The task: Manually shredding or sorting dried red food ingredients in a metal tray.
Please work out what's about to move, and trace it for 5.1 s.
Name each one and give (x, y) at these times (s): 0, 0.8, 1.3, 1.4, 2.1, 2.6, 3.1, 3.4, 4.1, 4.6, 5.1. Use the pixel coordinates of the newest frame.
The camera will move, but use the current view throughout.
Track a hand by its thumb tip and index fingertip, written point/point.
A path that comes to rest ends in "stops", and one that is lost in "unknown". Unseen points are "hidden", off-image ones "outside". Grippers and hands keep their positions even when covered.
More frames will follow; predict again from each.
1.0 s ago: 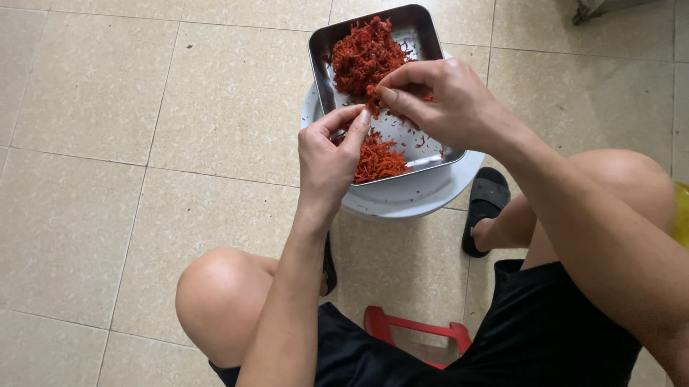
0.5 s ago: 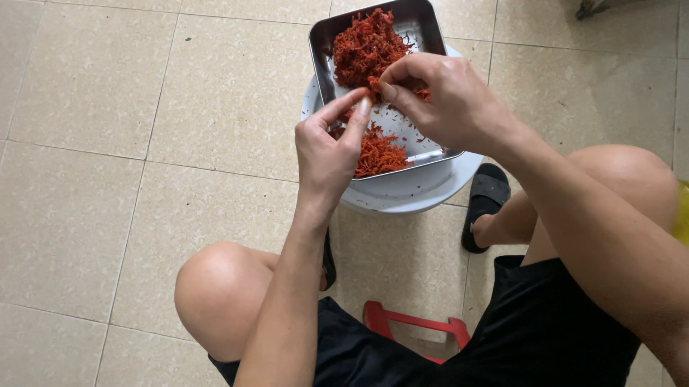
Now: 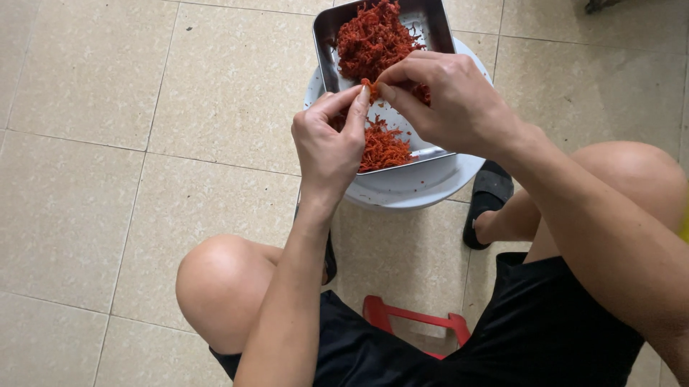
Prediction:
small piece of dried red food: (369, 89) (353, 81) (357, 78) (363, 81) (371, 88) (350, 84) (369, 85) (370, 83) (359, 79) (371, 75) (316, 171)
left hand: (365, 97)/(364, 86) (350, 93)/(349, 81) (355, 90)/(352, 79) (360, 92)/(358, 81) (368, 101)/(371, 94) (343, 93)/(344, 86) (363, 97)/(363, 86) (368, 99)/(369, 88) (357, 92)/(354, 81) (369, 90)/(370, 81) (315, 180)/(312, 174)
right hand: (387, 93)/(383, 88) (399, 75)/(388, 80) (385, 108)/(401, 90) (391, 99)/(380, 86) (387, 89)/(383, 86) (386, 95)/(381, 86) (387, 93)/(384, 84) (384, 93)/(384, 88) (386, 78)/(405, 79) (386, 85)/(380, 74) (329, 172)/(328, 169)

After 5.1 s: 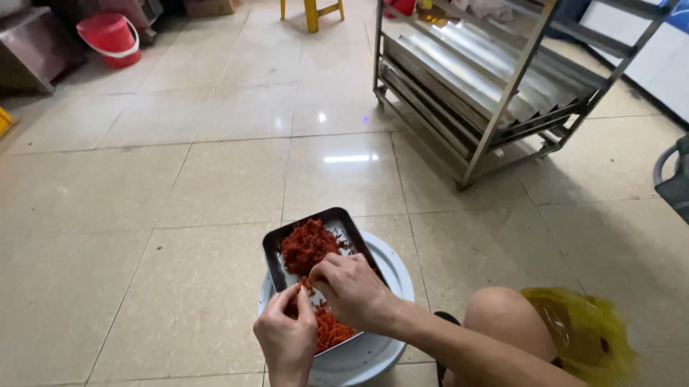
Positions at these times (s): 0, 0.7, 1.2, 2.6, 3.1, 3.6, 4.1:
small piece of dried red food: (305, 284) (347, 195) (350, 201) (348, 199) (352, 196) (359, 214) (377, 204)
left hand: (303, 292)/(301, 287) (343, 199)/(344, 195) (350, 210)/(351, 206) (342, 207)/(346, 204) (348, 207)/(351, 201) (355, 219)/(350, 216) (370, 211)/(367, 208)
right hand: (315, 284)/(315, 282) (364, 199)/(367, 194) (360, 207)/(357, 203) (358, 209)/(356, 204) (363, 205)/(357, 196) (369, 219)/(369, 218) (381, 209)/(381, 209)

